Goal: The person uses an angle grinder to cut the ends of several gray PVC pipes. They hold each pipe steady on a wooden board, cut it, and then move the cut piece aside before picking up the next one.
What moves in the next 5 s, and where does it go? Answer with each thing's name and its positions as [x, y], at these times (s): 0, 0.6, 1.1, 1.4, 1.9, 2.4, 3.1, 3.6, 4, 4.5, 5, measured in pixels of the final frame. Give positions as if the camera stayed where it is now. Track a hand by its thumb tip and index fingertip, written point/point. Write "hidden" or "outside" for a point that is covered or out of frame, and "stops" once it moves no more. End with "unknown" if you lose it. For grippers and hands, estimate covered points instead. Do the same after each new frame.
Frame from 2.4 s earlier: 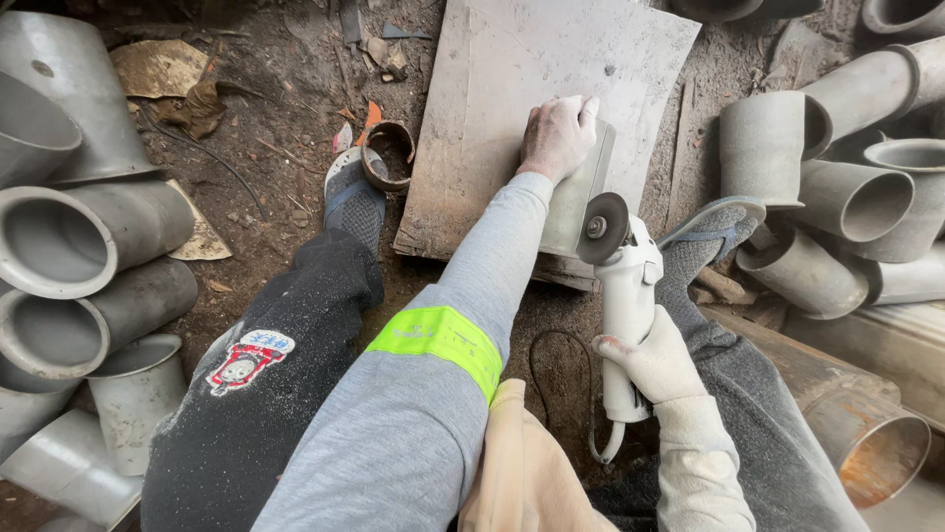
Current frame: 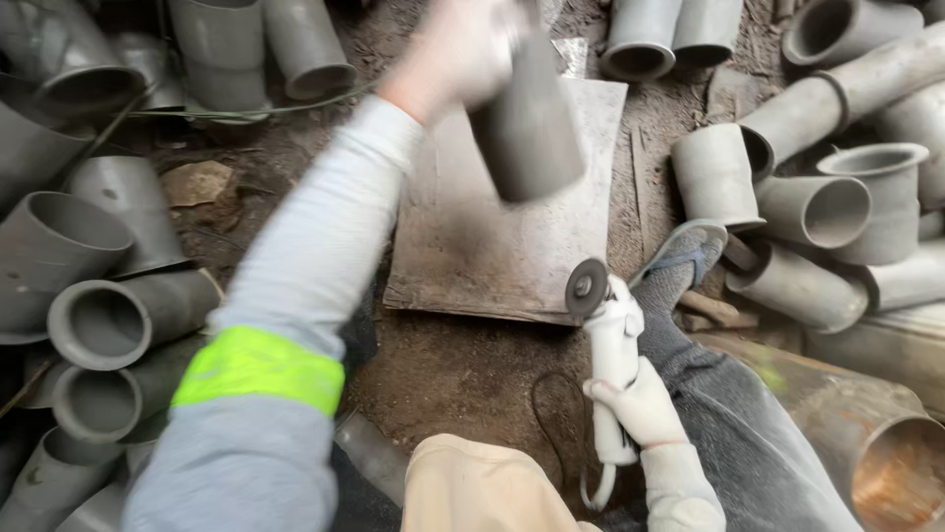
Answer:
white angle grinder: [611, 347] [604, 242] [589, 183] [585, 181] [583, 188] [582, 190] [579, 206] [579, 222] [579, 236] [578, 254] [577, 275]
gray flanged PVC pipe: [521, 115] [515, 216] [519, 215] [520, 214] [520, 216] [520, 216] [520, 217] stops
left hand: [494, 24]/[486, 24] [505, 141]/[507, 146] [519, 142]/[516, 151] [520, 143]/[518, 152] [522, 140]/[513, 153] [524, 141]/[516, 155] [526, 144]/[519, 158] stops
right hand: [588, 386]/[610, 370] [575, 282]/[603, 265] [569, 224]/[587, 209] [566, 225]/[584, 209] [564, 230]/[584, 213] [563, 236]/[583, 220] [558, 252]/[579, 238] [561, 268]/[579, 248] [560, 281]/[581, 256] [559, 300]/[579, 278] [555, 320]/[583, 294]

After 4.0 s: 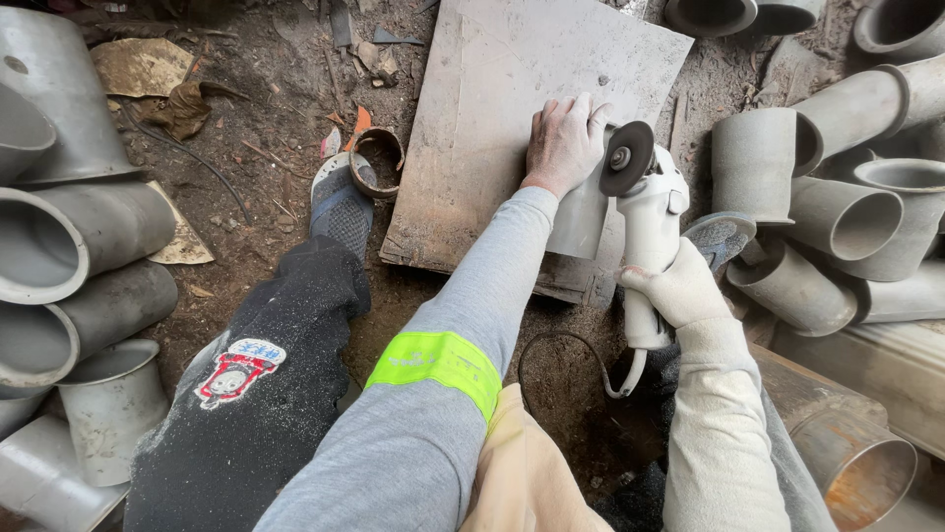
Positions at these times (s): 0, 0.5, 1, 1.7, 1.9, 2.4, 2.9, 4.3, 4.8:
white angle grinder: [650, 225] [646, 246] [641, 269] [633, 297] [631, 305] [597, 370] [629, 341] [672, 295] [669, 154]
gray flanged PVC pipe: [580, 192] [581, 193] [582, 195] [582, 194] [581, 194] [522, 163] hidden hidden hidden
gray flanged PVC pipe: [81, 236] [81, 236] [81, 236] [81, 236] [81, 236] [81, 236] [81, 236] [553, 170] [563, 161]
left hand: [606, 108]/[592, 118] [607, 109]/[594, 118] [608, 110]/[595, 119] [607, 113]/[593, 117] [607, 113]/[593, 115] [533, 75]/[527, 75] [622, 35]/outside [593, 102]/[586, 93] [583, 70]/[577, 77]
right hand: [621, 272]/[644, 247] [619, 294]/[638, 270] [610, 315]/[640, 289] [603, 347]/[632, 320] [602, 356]/[629, 329] [586, 417]/[602, 387] [600, 380]/[617, 365] [636, 334]/[660, 316] [631, 207]/[659, 189]

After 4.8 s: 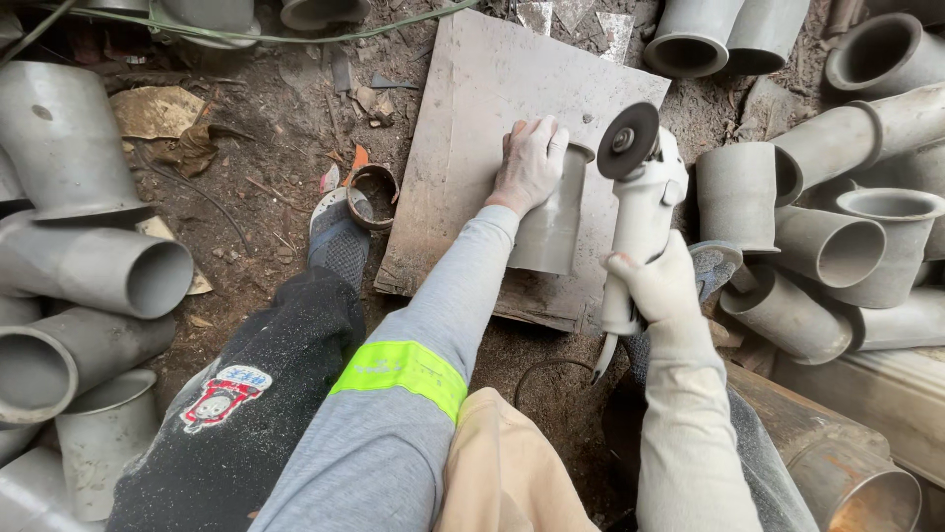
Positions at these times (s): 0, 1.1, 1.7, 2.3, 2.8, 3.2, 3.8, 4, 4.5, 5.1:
white angle grinder: [644, 207] [627, 188] [624, 197] [621, 213] [619, 226] [616, 236] [617, 265] [617, 274] [616, 296] [614, 316]
left hand: [563, 129]/[558, 134] [566, 133]/[559, 139] [569, 133]/[560, 143] [572, 136]/[561, 145] [574, 137]/[566, 140] stops
right hand: [610, 256]/[637, 238] [598, 236]/[627, 212] [597, 245]/[625, 220] [595, 258]/[619, 236] [596, 273]/[616, 247] [593, 283]/[615, 258] [596, 312]/[611, 290] [595, 320]/[611, 295] [591, 344]/[617, 318] [590, 364]/[616, 334]

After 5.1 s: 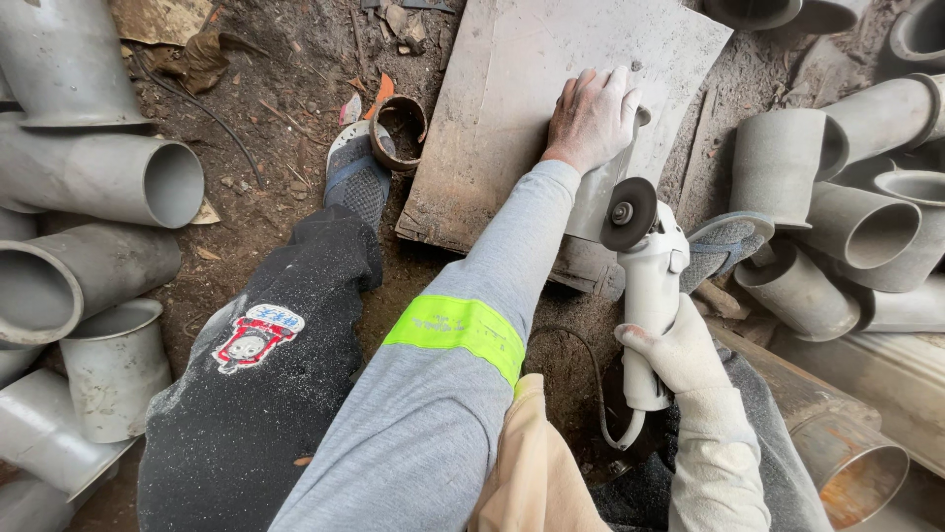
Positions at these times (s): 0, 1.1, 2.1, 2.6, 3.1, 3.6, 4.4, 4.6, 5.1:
white angle grinder: [650, 284] [630, 442] [648, 337] [733, 273] [733, 168] [716, 135] [711, 145] [708, 148] [707, 159]
gray flanged PVC pipe: [96, 176] [96, 176] [418, 73] [619, 158] [628, 153] stops
left hand: [635, 90]/[624, 89] [779, 137]/[802, 126] [414, 41]/[398, 42] [650, 100]/[644, 93] [637, 70]/[616, 97] [641, 69]/[618, 97] [640, 71]/[615, 103] stops
right hand: [621, 330]/[648, 302] [598, 393]/[601, 365] [629, 372]/[643, 352] [689, 311]/[711, 292] [695, 213]/[717, 195] [685, 180]/[706, 163] [687, 191]/[704, 174] [688, 193]/[706, 176] [683, 205]/[706, 186]

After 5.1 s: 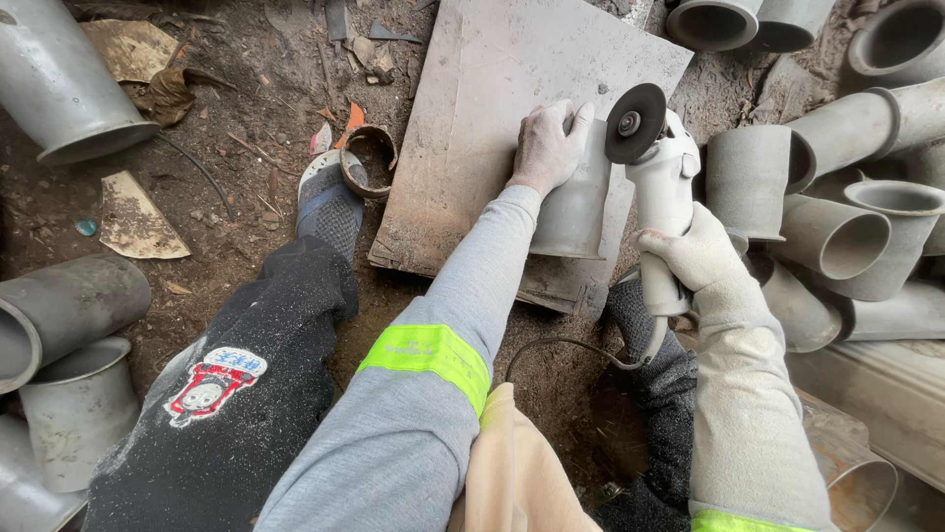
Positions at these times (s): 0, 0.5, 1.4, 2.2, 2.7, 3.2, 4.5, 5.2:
white angle grinder: [661, 191] [659, 205] [654, 235] [652, 264] [650, 290] [647, 302] [612, 350] [609, 342]
left hand: [590, 108]/[568, 140] [590, 108]/[566, 138] [591, 107]/[564, 139] [595, 107]/[570, 138] [595, 107]/[572, 138] [597, 109]/[575, 141] outside [317, 110]/[281, 102]
right hand: [641, 237]/[663, 216] [634, 254]/[656, 231] [627, 284]/[647, 259] [625, 311]/[652, 285] [625, 336]/[652, 307] [621, 348]/[647, 324] [601, 394]/[611, 367] [597, 382]/[613, 362]

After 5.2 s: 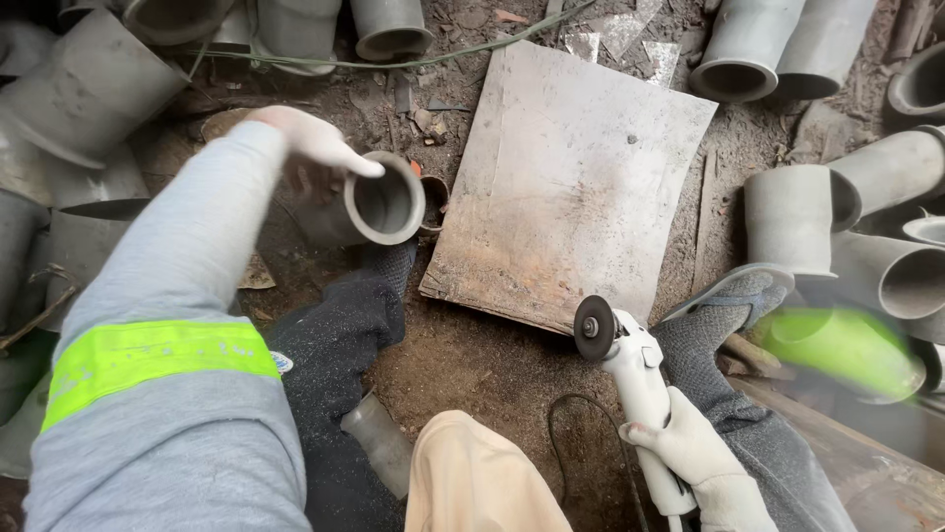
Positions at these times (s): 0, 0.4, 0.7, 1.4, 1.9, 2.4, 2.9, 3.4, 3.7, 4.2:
white angle grinder: [636, 387] [658, 387] [678, 380] [733, 295] [727, 232] [706, 221] [705, 227] [698, 237] [697, 240] [690, 259]
gray flanged PVC pipe: [351, 201] [350, 140] [451, 176] [623, 238] [615, 234] [611, 237] stops
left hand: [367, 173]/[340, 167] [394, 185]/[395, 139] [462, 177]/[465, 146] [647, 183]/[636, 181] [636, 168]/[626, 172] [641, 178]/[629, 175] stops
right hand: [622, 428]/[642, 408] [637, 422]/[652, 388] [662, 417]/[687, 388] [696, 335]/[727, 317] [690, 272]/[724, 259] [676, 259]/[705, 245] [680, 266]/[696, 250] [675, 278]/[689, 260] [673, 283]/[686, 266] [669, 299]/[672, 286]

